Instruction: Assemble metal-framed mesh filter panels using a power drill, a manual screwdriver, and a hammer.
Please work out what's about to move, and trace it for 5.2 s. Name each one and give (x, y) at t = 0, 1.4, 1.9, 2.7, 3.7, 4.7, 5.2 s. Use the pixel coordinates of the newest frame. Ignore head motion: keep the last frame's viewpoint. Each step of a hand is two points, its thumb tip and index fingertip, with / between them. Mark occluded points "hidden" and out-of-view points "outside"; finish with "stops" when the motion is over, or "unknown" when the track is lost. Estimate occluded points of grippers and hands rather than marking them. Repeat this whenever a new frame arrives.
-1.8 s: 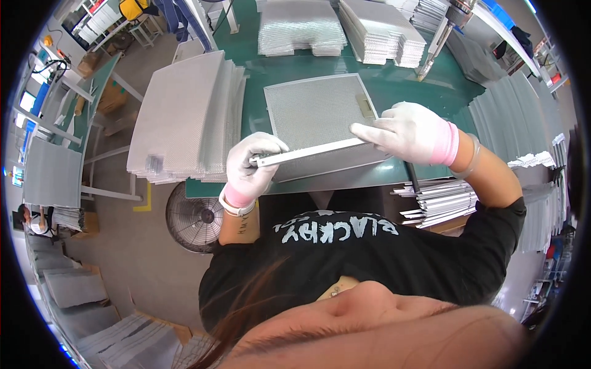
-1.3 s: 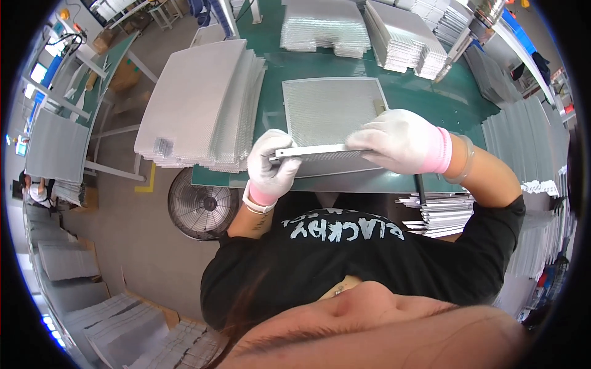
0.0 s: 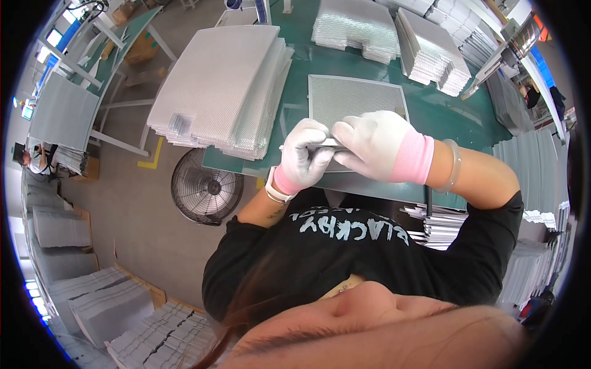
metal-framed mesh filter panel: (334, 155) (389, 170) (404, 175) (383, 113) (373, 130) (379, 118) (370, 116)
metal-framed mesh filter panel: (356, 103) (356, 103) (374, 103) (416, 105) stops
black-handled mallet hammer: (428, 198) (428, 198) (428, 198) (434, 169) (493, 179) (470, 181) hidden
orange power drill with gray screw feeder: (513, 48) (513, 48) (513, 48) (513, 48) (513, 48) (506, 96) (487, 95)
left hand: (333, 151)/(321, 134) (386, 234)/(400, 215) (416, 249)/(422, 239) (434, 151)/(441, 142) (438, 168)/(439, 154) (445, 159)/(442, 154) (438, 160)/(444, 150)
right hand: (344, 159)/(350, 140) (384, 194)/(375, 178) (382, 138)/(381, 126) (422, 183)/(430, 172) (481, 212)/(488, 185) unknown

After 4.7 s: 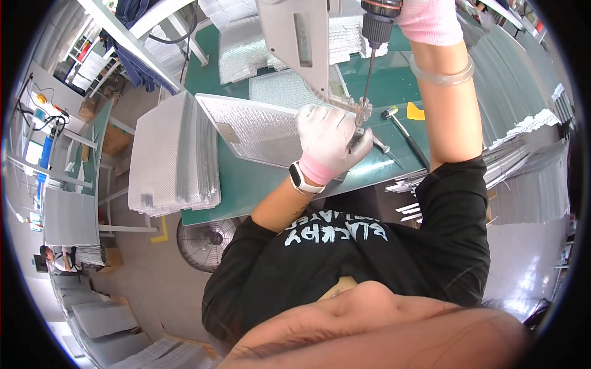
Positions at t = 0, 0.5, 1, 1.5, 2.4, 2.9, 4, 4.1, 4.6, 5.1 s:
metal-framed mesh filter panel: (268, 132) (264, 134) hidden hidden (254, 198) (259, 196) (339, 206) (340, 207) (346, 206) (385, 212)
orange power drill with gray screw feeder: (360, 23) (340, 42) (320, 48) (305, 52) (330, 36) (332, 27) (346, 82) (354, 82) (365, 97) (385, 113)
left hand: (364, 130)/(354, 128) (360, 135)/(359, 122) (359, 140)/(362, 128) (359, 146)/(349, 138) (272, 264)/(274, 257) (233, 175)/(224, 166) (326, 201)/(316, 193) (325, 203)/(320, 190) (334, 204)/(330, 190) (331, 219)/(335, 198)
right hand: outside outside (315, 11)/(273, 2) (320, 51)/(251, 48) outside outside (388, 61)/outside (381, 63)/(344, 23) (328, 119)/(311, 79) (335, 157)/(314, 109)

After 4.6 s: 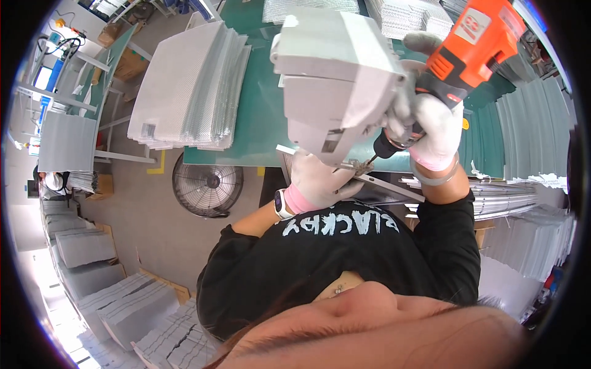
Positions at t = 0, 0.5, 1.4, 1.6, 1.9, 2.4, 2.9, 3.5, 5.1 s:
metal-framed mesh filter panel: (368, 187) (401, 206) (410, 158) (437, 177) (565, 152) (544, 122) hidden hidden hidden
metal-framed mesh filter panel: (341, 58) (341, 58) (341, 58) (341, 58) (332, 67) (337, 114) (335, 102) (329, 101) (330, 93)
orange power drill with gray screw feeder: (425, 83) (438, 106) (452, 23) stops
left hand: (358, 182)/(359, 166) (346, 195)/(356, 174) (415, 164)/(414, 148) (368, 84)/(376, 69) (291, 95)/(288, 77) (306, 185)/(307, 161) (326, 177)/(345, 158) (353, 179)/(366, 158) (341, 139)/(315, 89)
right hand: (411, 92)/(398, 40) (400, 137)/(392, 74) (433, 193)/(436, 139) (482, 215)/(499, 187) unknown

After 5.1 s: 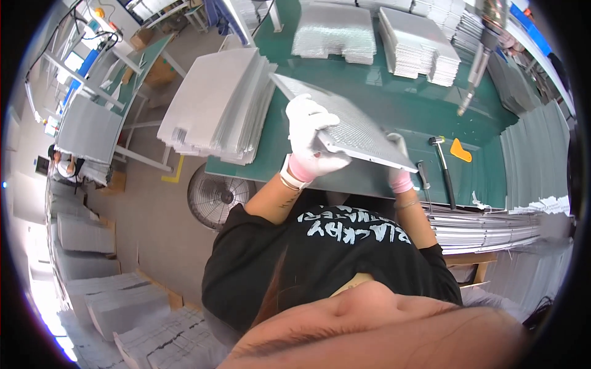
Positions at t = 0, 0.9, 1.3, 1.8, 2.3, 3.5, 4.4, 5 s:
metal-framed mesh filter panel: (344, 125) (326, 97) (326, 94) (323, 94) hidden (336, 150) (369, 194) (364, 200)
orange power drill with gray screw feeder: (489, 32) (432, 21) (440, 22) (408, 29) (402, 22) (453, 26) (398, 68) (392, 85)
left hand: (349, 159)/(331, 116) (399, 136)/(392, 130) (406, 135)/(403, 124) (400, 138)/(402, 125) (400, 140)/(398, 132) (313, 195)/(320, 183) (354, 183)/(347, 173) (356, 189)/(360, 175)
right hand: (385, 146)/(386, 137) outside outside outside (417, 9)/outside unknown

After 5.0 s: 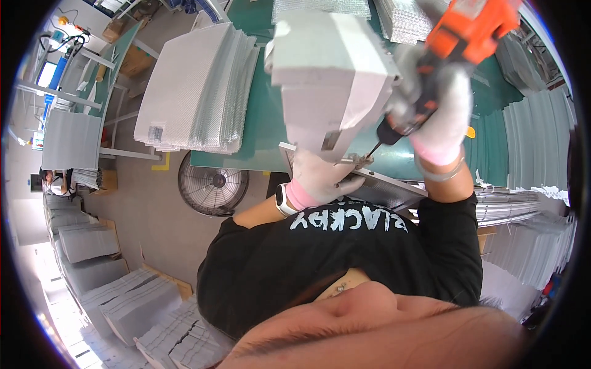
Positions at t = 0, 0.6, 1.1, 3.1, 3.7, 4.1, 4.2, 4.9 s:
metal-framed mesh filter panel: (368, 186) (385, 198) (361, 177) (564, 161) stops
orange power drill with gray screw feeder: (420, 74) (422, 93) (446, 44) hidden hidden hidden hidden hidden
left hand: (359, 176)/(363, 161) (354, 179)/(360, 162) (354, 168)/(350, 158) (474, 202)/(497, 175) (457, 180)/(470, 160) (408, 179)/(407, 158) (403, 180)/(399, 162) (440, 213)/(435, 197)
right hand: (460, 66)/(405, 40) (444, 115)/(381, 66) unknown

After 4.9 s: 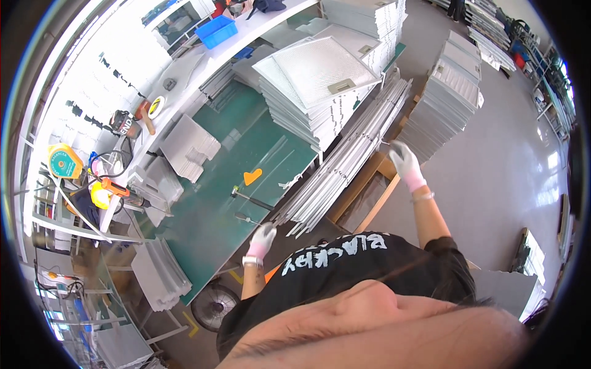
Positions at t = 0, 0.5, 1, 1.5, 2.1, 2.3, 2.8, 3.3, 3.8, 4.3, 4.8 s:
metal-framed mesh filter panel: (323, 71) (322, 70) (300, 83) (291, 88) (301, 107) (307, 106) (312, 96) (314, 91) (298, 107) stops
stack of framed mesh filter panels: (309, 94) (309, 94) (295, 89) (292, 91) (300, 110) (303, 111) (300, 102) (302, 97) (294, 111) (294, 105) (290, 107)
left hand: (275, 230)/(271, 223) (277, 106)/(260, 105) (276, 106)/(269, 108) (271, 115)/(271, 117) (279, 127)/(271, 132) (285, 124)/(274, 128) (312, 122)/(286, 128) (310, 112)/(285, 114) (277, 122)/(271, 127) (280, 110)/(282, 112) (278, 117)/(282, 117)
right hand: (392, 154)/(394, 144) (350, 69)/(355, 67) (332, 69)/(328, 61) (339, 60)/(327, 51) (339, 74)/(326, 62) (340, 77)/(326, 63) (356, 76)/(340, 60) (358, 75)/(342, 59) (332, 79)/(323, 76) (328, 80)/(318, 77) (323, 82)/(318, 77)

